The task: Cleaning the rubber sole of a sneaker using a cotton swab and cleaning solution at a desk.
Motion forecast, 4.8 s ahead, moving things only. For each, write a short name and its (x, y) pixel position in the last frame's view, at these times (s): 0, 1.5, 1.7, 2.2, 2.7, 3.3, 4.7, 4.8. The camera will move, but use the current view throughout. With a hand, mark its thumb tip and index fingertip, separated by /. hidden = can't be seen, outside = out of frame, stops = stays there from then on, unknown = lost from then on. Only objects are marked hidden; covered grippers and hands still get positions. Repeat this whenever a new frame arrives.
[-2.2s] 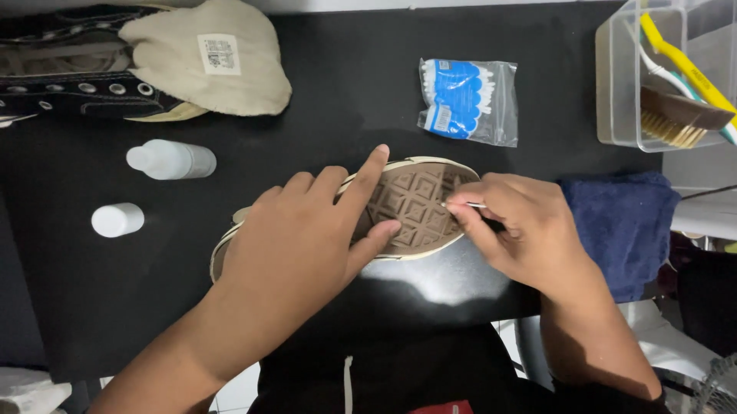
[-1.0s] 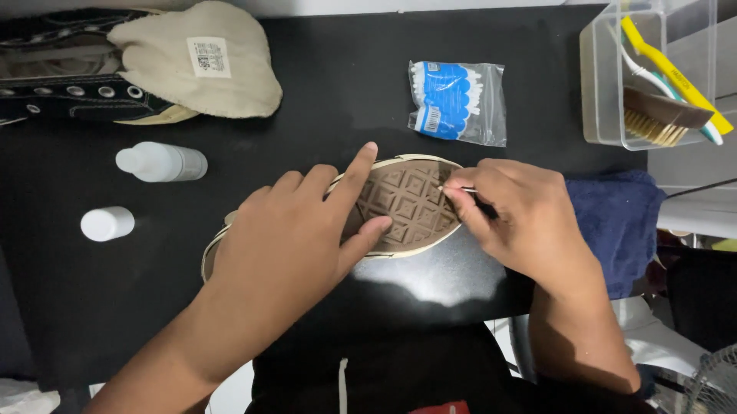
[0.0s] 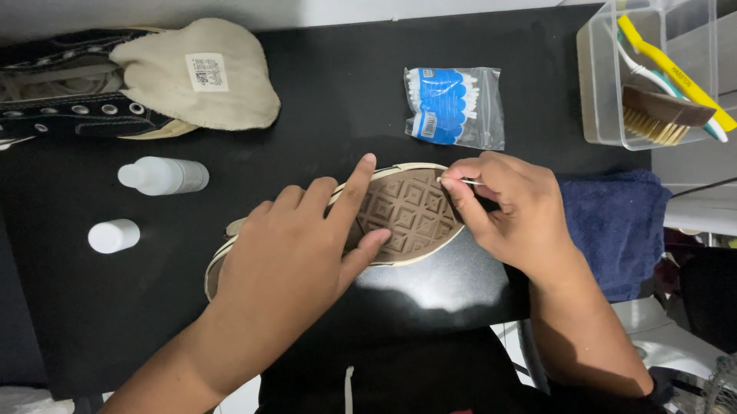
cotton swab: (464, 181) (472, 194) (474, 202) (478, 214) (470, 217) (474, 223) (445, 216) (445, 217)
right hand: (448, 180)/(450, 179) (454, 196)/(453, 198) (458, 205)/(454, 207) (462, 219)/(461, 224) (454, 224)/(453, 222) (455, 231)/(457, 229) (430, 211)/(440, 214) (429, 212)/(440, 214)

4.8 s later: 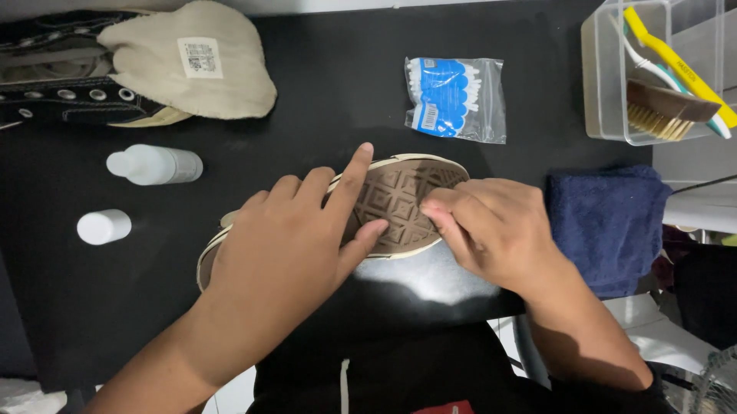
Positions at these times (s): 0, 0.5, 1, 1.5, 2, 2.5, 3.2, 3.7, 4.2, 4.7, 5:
cotton swab: (443, 210) (442, 209) (443, 211) (477, 184) (446, 206) (467, 185) (453, 183) (450, 186) (450, 194) (451, 195) (472, 184)
right hand: (427, 205)/(438, 208) (429, 205)/(438, 210) (431, 210)/(441, 212) (459, 187)/(459, 187) (436, 203)/(434, 202) (450, 188)/(454, 193) (443, 185)/(442, 187) (438, 187)/(445, 190) (439, 192)/(447, 204) (437, 196)/(435, 197) (457, 186)/(457, 189)

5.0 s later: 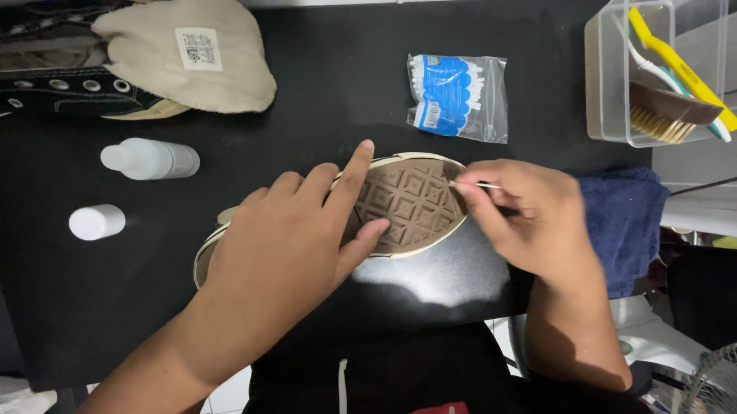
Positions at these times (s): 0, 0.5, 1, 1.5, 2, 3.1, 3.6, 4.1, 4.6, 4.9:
cotton swab: (476, 184) (460, 192) (464, 208) (473, 181) (463, 189) (435, 174) (444, 178) (429, 183) stops
right hand: (461, 186)/(461, 188) (447, 197)/(449, 192) (447, 209)/(449, 215) (461, 183)/(461, 183) (453, 191)/(451, 189) (427, 178)/(425, 173) (435, 180)/(436, 178) (425, 185)/(424, 183) (417, 189)/(416, 187) (418, 188)/(420, 185)

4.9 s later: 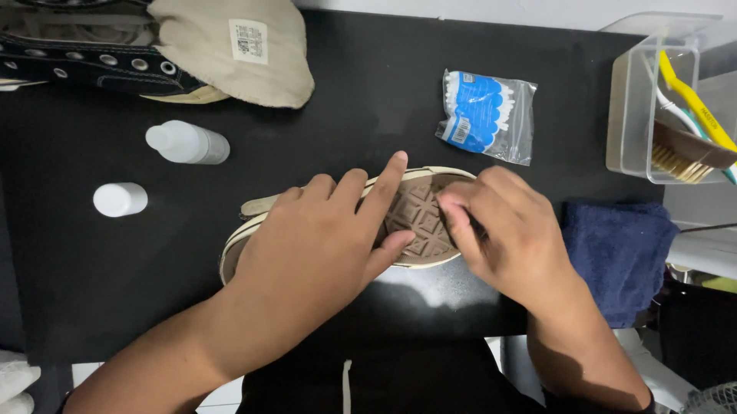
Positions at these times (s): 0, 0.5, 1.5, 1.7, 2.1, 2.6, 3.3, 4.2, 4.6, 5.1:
cotton swab: (455, 201) (454, 201) (468, 211) (464, 207) (462, 210) (462, 210) (454, 204) (471, 200) (453, 201) (470, 193)
right hand: (447, 203)/(449, 200) (447, 200)/(446, 200) (460, 211)/(459, 209) (454, 209)/(454, 204) (456, 212)/(460, 207) (459, 208)/(459, 205) (447, 201)/(448, 198) (465, 202)/(469, 204) (449, 198)/(448, 201) (466, 192)/(470, 194)

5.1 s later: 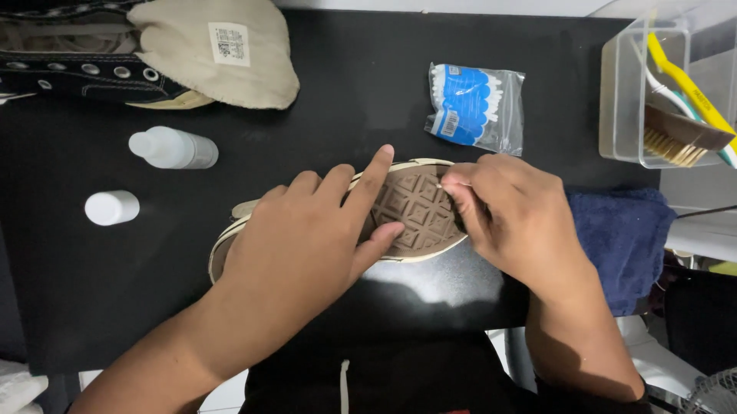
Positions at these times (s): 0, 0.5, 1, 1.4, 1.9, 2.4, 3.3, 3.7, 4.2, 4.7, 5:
black high-top sneaker with brown sole: (382, 210) (384, 211) (380, 211) (380, 214) (383, 213) (383, 213) (383, 213) (381, 216) (380, 204) (351, 210) (352, 206)
cotton swab: (456, 185) (441, 193) (453, 183) (455, 189) (458, 194) (452, 186) (446, 200) (505, 175) (561, 120) (565, 144) (536, 145)
left hand: (396, 229)/(385, 152) (398, 229)/(386, 154) (396, 230)/(385, 153) (398, 230)/(387, 153) (398, 230)/(386, 153) (399, 231)/(386, 153) (399, 230)/(386, 153) (399, 233)/(388, 156) (417, 232)/(397, 170) (385, 269)/(339, 160) (221, 157)/(101, 84)
right hand: (452, 184)/(457, 186) (435, 188)/(432, 192) (443, 184)/(442, 181) (448, 190)/(445, 186) (450, 194)/(448, 192) (441, 186)/(439, 184) (440, 195)/(442, 197) (499, 174)/(490, 177) (577, 125)/(556, 116) (587, 125)/(588, 127) (537, 141)/(546, 148)

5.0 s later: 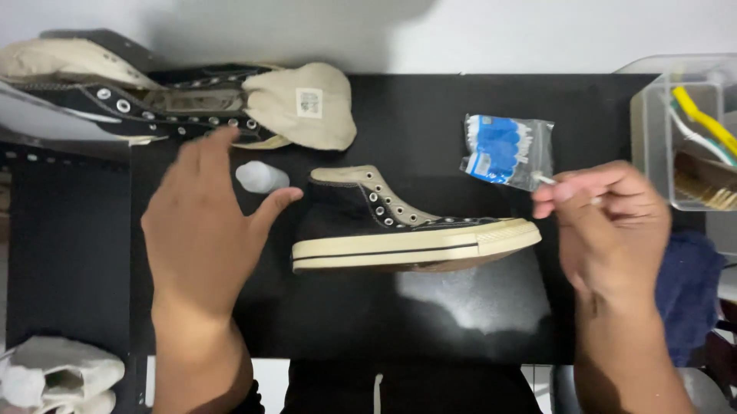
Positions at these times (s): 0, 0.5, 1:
small translucent plastic bottle: (263, 177) (271, 178) (298, 171)
left hand: (301, 186)/(230, 134) (293, 187)/(264, 172) (319, 181)/(314, 133)
right hand: (559, 182)/(568, 188) (553, 185)/(545, 165) (571, 172)/(571, 174)

